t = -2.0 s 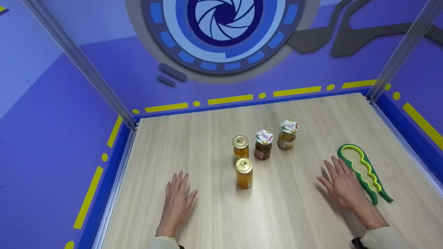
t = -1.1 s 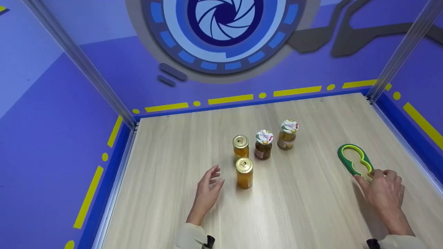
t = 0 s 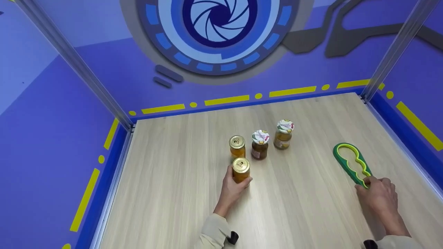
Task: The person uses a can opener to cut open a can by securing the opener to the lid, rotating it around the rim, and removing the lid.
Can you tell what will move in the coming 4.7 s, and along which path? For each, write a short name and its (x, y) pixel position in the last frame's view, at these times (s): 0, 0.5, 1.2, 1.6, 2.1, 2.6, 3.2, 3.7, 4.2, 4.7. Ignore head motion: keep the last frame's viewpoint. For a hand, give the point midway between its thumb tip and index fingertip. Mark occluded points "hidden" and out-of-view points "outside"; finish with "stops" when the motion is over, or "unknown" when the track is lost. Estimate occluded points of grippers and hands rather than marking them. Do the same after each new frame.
green and yellow jar opener: (356, 168) (355, 170) (333, 164) (310, 163) (287, 170) (275, 174) (272, 175) stops
slim glass jar of orange jam: (241, 176) (246, 176) (256, 179) (260, 181) (264, 182) (266, 185) stops
gold metal lid: (241, 165) (247, 166) (257, 169) (261, 171) (265, 172) (269, 172) stops
left hand: (246, 172) (251, 173) (261, 176) (265, 177) (270, 179) (273, 179) (275, 180) stops
right hand: (363, 187) (364, 187) (343, 184) (323, 183) (302, 188) (292, 191) (289, 192) (287, 193) (286, 191) (285, 183)

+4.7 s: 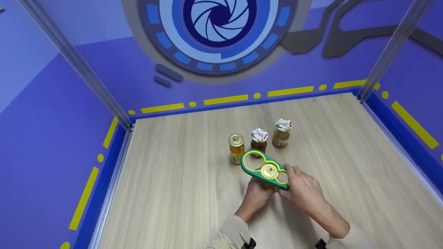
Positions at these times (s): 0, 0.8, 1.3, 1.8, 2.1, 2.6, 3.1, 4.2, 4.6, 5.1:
green and yellow jar opener: (271, 172) (269, 173) (269, 173) (270, 173) (270, 172) (270, 175) (269, 177) (277, 168) (280, 167) (284, 166)
slim glass jar of orange jam: (266, 185) hidden hidden hidden hidden (268, 188) (266, 192) (244, 189) (231, 187) (211, 176)
gold metal lid: (269, 171) (268, 172) (269, 172) (269, 172) (269, 172) (270, 174) (269, 177) (277, 168) (280, 167) (284, 166)
left hand: (274, 179) (273, 180) (273, 181) (276, 181) (277, 180) (279, 186) (277, 193) (254, 194) (240, 191) (220, 179)
right hand: (284, 180) (287, 184) (288, 183) (288, 181) (288, 179) (287, 176) (286, 177) (291, 173) (293, 173) (299, 172)

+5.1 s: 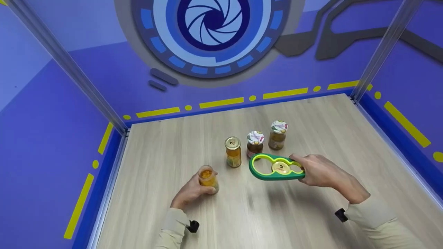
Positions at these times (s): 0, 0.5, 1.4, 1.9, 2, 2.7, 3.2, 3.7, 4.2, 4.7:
green and yellow jar opener: (281, 168) (284, 168) (285, 168) (285, 167) (285, 168) (283, 166) (279, 167) (274, 171) (268, 178) (262, 187)
slim glass jar of orange jam: (208, 180) (192, 166) (177, 152) stops
gold metal lid: (281, 168) (284, 167) (284, 168) (284, 167) (284, 168) (282, 166) (279, 167) (274, 171) (268, 178) (262, 187)
left hand: (217, 182) (199, 168) (182, 153) (182, 152) (182, 152) (183, 163) (197, 169) (228, 177) (242, 180) (253, 185)
right hand: (295, 174) (298, 173) (299, 174) (299, 174) (299, 174) (296, 172) (293, 173) (288, 175) (282, 181) (276, 189)

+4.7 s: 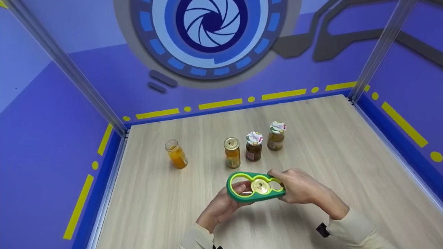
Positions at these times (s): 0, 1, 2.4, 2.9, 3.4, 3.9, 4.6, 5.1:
green and yellow jar opener: (260, 187) (258, 199) (268, 189) (271, 184) (271, 182) (272, 182) (278, 178) (284, 175)
gold metal lid: (260, 187) (258, 198) (232, 203) (195, 183) (177, 175) (179, 179) stops
left hand: (251, 185) (261, 195) (233, 196) (197, 179) (183, 175) (184, 179) (183, 182) (186, 175)
right hand: (275, 189) (270, 200) (281, 192) (284, 189) (284, 186) (285, 186) (290, 185) (296, 183)

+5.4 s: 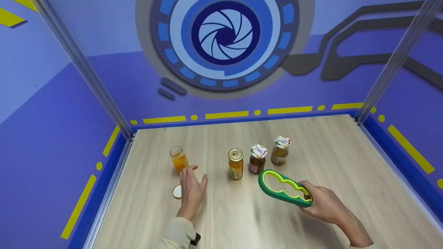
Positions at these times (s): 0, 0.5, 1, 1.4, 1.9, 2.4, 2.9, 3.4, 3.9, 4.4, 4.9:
green and yellow jar opener: (287, 189) (288, 189) (288, 190) (288, 189) (283, 182) (271, 178) (259, 181) (253, 185) (250, 187) stops
slim glass jar of orange jam: (235, 167) (235, 167) (236, 166) (236, 166) (237, 171) (240, 184) (246, 194) (247, 197) (247, 200) hidden hidden
gold metal lid: (235, 154) (235, 154) (235, 155) (235, 155) (237, 160) (239, 173) (247, 183) (250, 185) stops
left hand: (204, 173) (222, 160) (236, 159) (240, 159) (242, 165) (248, 177) (254, 190) (257, 191) (257, 192) (257, 192) (257, 197)
right hand: (300, 198) (300, 198) (300, 199) (299, 199) (294, 192) (283, 187) (272, 188) (266, 191) (264, 192) (268, 193) (264, 201)

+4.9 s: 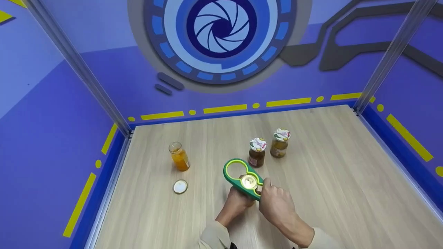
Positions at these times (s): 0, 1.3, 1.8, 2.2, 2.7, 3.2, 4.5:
green and yellow jar opener: (249, 183) (257, 208) (257, 217) (259, 207) (276, 191) (282, 186) (287, 182)
slim glass jar of orange jam: hidden hidden hidden (256, 227) (245, 214) (226, 185) (213, 148)
gold metal lid: (249, 182) (257, 207) (257, 216) (259, 207) (276, 191) (282, 186) (287, 182)
left hand: (257, 189) (267, 215) (260, 232) (264, 231) (254, 218) (235, 186) (218, 146)
right hand: (265, 194) (278, 206) (276, 214) (278, 207) (294, 197) (301, 193) (305, 191)

